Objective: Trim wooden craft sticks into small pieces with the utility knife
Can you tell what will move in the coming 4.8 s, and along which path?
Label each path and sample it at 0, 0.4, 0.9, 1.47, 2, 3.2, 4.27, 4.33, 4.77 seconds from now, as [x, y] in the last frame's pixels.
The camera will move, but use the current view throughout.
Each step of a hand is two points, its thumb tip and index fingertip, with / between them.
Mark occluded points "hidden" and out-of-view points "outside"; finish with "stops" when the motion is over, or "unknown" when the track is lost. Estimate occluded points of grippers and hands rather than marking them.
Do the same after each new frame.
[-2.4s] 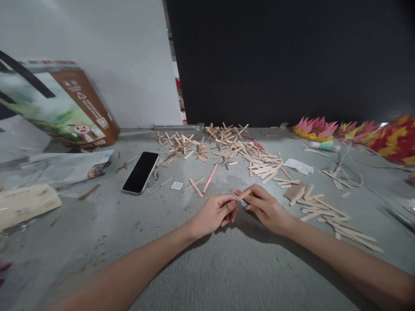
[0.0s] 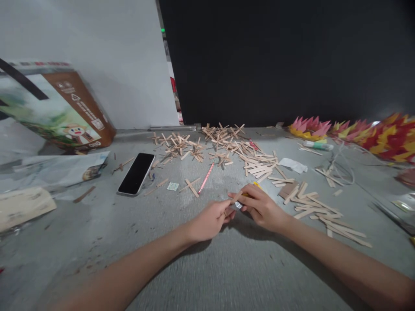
yellow utility knife: [247, 195] [246, 195] [247, 196] [246, 197] [245, 196] [245, 197] [242, 203] [242, 203] [244, 196]
left hand: [235, 209]/[238, 216] [234, 209]/[238, 216] [235, 208]/[238, 219] [237, 209]/[239, 217] [235, 210]/[234, 220] stops

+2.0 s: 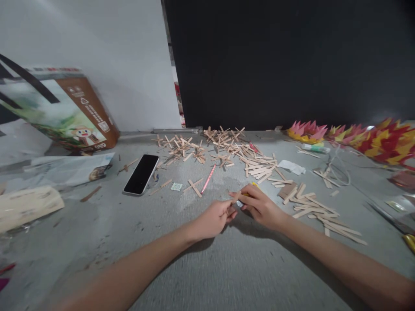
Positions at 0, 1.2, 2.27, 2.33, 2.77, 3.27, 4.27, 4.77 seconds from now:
yellow utility knife: [246, 195] [246, 196] [244, 202] [243, 201] [246, 195] [246, 200] [249, 190] [255, 190]
wooden craft stick: [235, 199] [237, 198] [235, 201] [234, 201] [236, 200] [231, 197] [225, 189] [223, 188]
left hand: [237, 209]/[236, 218] [237, 211]/[235, 219] [236, 212]/[235, 221] [236, 212]/[234, 220] [239, 210]/[234, 219] [235, 200]/[229, 214] [228, 201]/[231, 192] [224, 189]/[226, 189]
right hand: [243, 203]/[230, 196] [243, 204]/[229, 196] [244, 205]/[230, 196] [244, 205]/[230, 197] [243, 205]/[230, 196] [245, 202]/[233, 192] [242, 197]/[232, 186] [241, 194]/[235, 185]

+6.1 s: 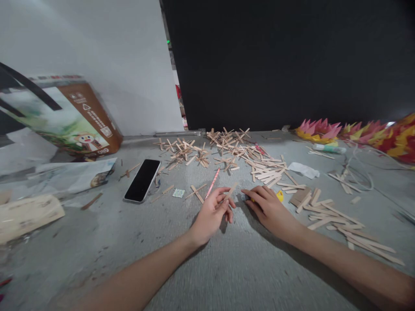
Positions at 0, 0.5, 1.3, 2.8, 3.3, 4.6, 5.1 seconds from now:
yellow utility knife: [263, 197] [262, 197] [262, 197] [260, 201] [259, 203] [265, 209] [265, 209]
wooden craft stick: [231, 192] [231, 192] [231, 192] [235, 194] [235, 210] [223, 180] [234, 182]
left hand: [233, 198]/[232, 192] [232, 197]/[231, 194] [233, 196]/[230, 199] [235, 199]/[238, 206] [244, 213]/[244, 225] [220, 185]/[220, 190] [237, 192]/[231, 196]
right hand: [248, 201]/[241, 193] [248, 202]/[241, 194] [248, 202]/[241, 194] [249, 204]/[241, 192] [251, 210]/[244, 209] [256, 197]/[250, 197] [258, 203]/[255, 205]

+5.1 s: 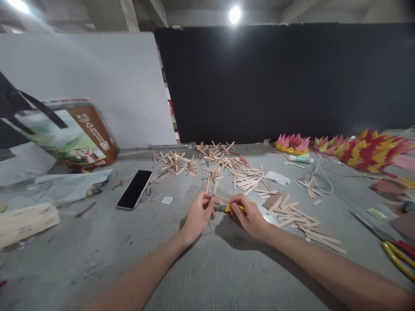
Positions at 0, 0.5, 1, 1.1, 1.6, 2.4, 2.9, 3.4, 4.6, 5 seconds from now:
wooden craft stick: [215, 189] [215, 206] [221, 203] [220, 205] [221, 205] [222, 206] [224, 209] [222, 209] [224, 217] [223, 218]
wooden craft stick: [223, 199] [218, 198] [226, 199] [226, 198] [228, 202] [228, 200] [228, 202] [227, 204] [228, 211] [228, 211]
left hand: [216, 197]/[212, 202] [217, 206]/[218, 205] [218, 200]/[218, 206] [217, 200]/[218, 206] [217, 203]/[219, 207] [217, 204]/[220, 208] [221, 206]/[222, 209] [219, 204]/[220, 209] [219, 217]/[223, 194] [217, 219]/[228, 202]
right hand: [232, 206]/[230, 208] [229, 210]/[226, 212] [236, 197]/[235, 202] [238, 196]/[236, 202] [238, 197]/[237, 203] [239, 194]/[241, 207] [239, 195]/[243, 210] [239, 199]/[245, 215] [237, 203]/[245, 218] [236, 203]/[245, 218]

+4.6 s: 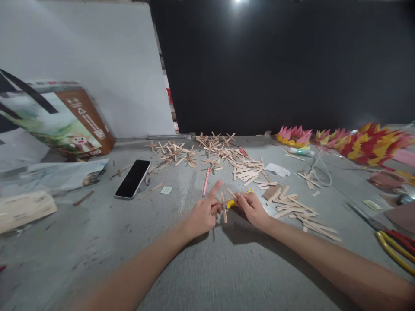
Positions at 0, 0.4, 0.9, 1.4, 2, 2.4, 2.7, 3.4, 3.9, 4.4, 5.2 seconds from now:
wooden craft stick: [224, 207] [223, 208] [223, 208] [223, 208] [223, 208] [223, 208] [222, 208] [220, 203] [221, 199] stops
wooden craft stick: [228, 201] [228, 201] [228, 200] [228, 201] [230, 196] [232, 195] [231, 196] [225, 186] stops
left hand: [219, 206]/[223, 185] [216, 209]/[227, 193] [217, 209]/[226, 191] [217, 208]/[226, 194] [216, 208]/[226, 193] [216, 209]/[226, 191] [216, 210]/[225, 193] [222, 200]/[219, 185] [221, 204]/[219, 187] stops
right hand: [237, 193]/[244, 208] [237, 193]/[244, 208] [236, 193]/[242, 209] [236, 194]/[243, 209] [235, 194]/[242, 210] [235, 194]/[239, 210] [234, 195]/[240, 211] [234, 194]/[231, 188] [231, 193]/[229, 194] stops

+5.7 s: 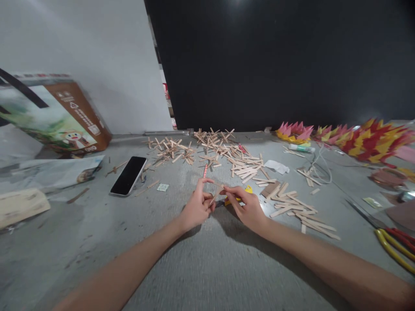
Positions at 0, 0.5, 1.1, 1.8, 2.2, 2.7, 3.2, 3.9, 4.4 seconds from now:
wooden craft stick: [216, 196] [215, 197] [215, 195] [214, 194] [212, 187] [217, 190] [197, 178] [205, 190] [206, 192]
wooden craft stick: [219, 185] [219, 185] [218, 185] [215, 190] [209, 189] [211, 193] [216, 190] [216, 198] [216, 198]
left hand: [217, 201]/[214, 186] [218, 201]/[213, 187] [217, 197]/[212, 186] [217, 195]/[209, 189] [214, 192]/[209, 184] [218, 197]/[221, 189] [203, 190]/[202, 176] [207, 184]/[212, 185] [208, 186]/[213, 178]
right hand: [229, 195]/[223, 191] [228, 196]/[222, 192] [228, 196]/[221, 191] [225, 200]/[218, 195] [226, 198]/[221, 187] [220, 198]/[222, 206] [225, 195]/[225, 203] [228, 194]/[225, 197] [228, 194]/[224, 199]

